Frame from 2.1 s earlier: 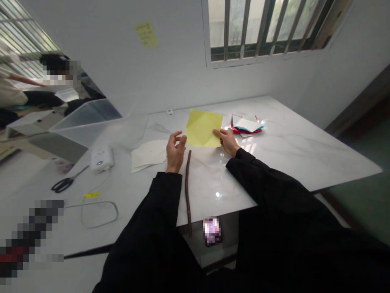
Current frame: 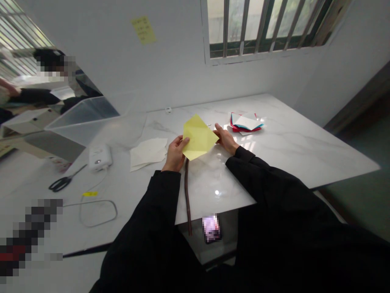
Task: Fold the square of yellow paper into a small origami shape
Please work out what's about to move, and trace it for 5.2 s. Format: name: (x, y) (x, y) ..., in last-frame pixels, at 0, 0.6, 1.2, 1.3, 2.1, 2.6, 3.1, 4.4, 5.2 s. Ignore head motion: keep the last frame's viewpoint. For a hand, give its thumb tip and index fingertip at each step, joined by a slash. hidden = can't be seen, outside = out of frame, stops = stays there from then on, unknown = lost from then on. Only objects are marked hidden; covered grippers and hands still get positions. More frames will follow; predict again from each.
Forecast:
left hand: (190, 138)/(189, 137) (190, 138)/(186, 139) (195, 139)/(194, 143) (196, 140)/(194, 142) (199, 142)/(195, 146) (200, 143)/(198, 144) (201, 143)/(199, 143) (203, 144)/(199, 144) (200, 142)/(197, 144)

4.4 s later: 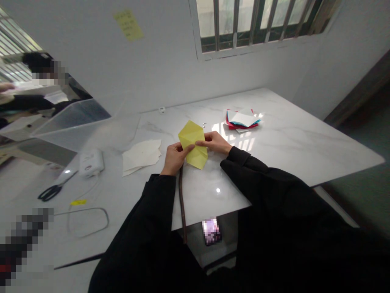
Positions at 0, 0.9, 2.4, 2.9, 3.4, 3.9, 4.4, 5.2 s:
yellow square of paper: (194, 144) (195, 144) (201, 132) (195, 135) stops
left hand: (196, 145)/(194, 144) (194, 143)/(192, 145) (198, 147)/(196, 145) (194, 144)/(185, 131) (193, 145)/(185, 133) (194, 144)/(189, 138) stops
right hand: (194, 145)/(195, 144) (194, 146)/(197, 147) (197, 135)/(201, 138) (192, 140)/(197, 144) stops

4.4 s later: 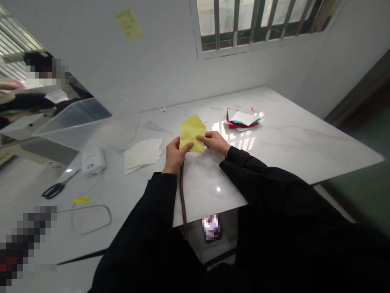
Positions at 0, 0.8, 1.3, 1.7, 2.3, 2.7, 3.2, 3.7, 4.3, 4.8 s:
right hand: (193, 136)/(199, 142) (193, 136)/(197, 141) (191, 142)/(196, 145) (194, 137)/(199, 141) (195, 137)/(199, 141) (194, 140)/(196, 142) (194, 139)/(195, 139) (190, 141)/(193, 143) (202, 125)/(201, 130) (194, 139)/(196, 143)

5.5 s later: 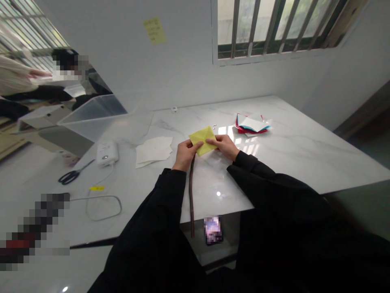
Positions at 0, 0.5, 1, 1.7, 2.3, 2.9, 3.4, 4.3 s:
right hand: (206, 140)/(206, 143) (209, 132)/(209, 142) (210, 132)/(210, 145) (206, 138)/(208, 145) stops

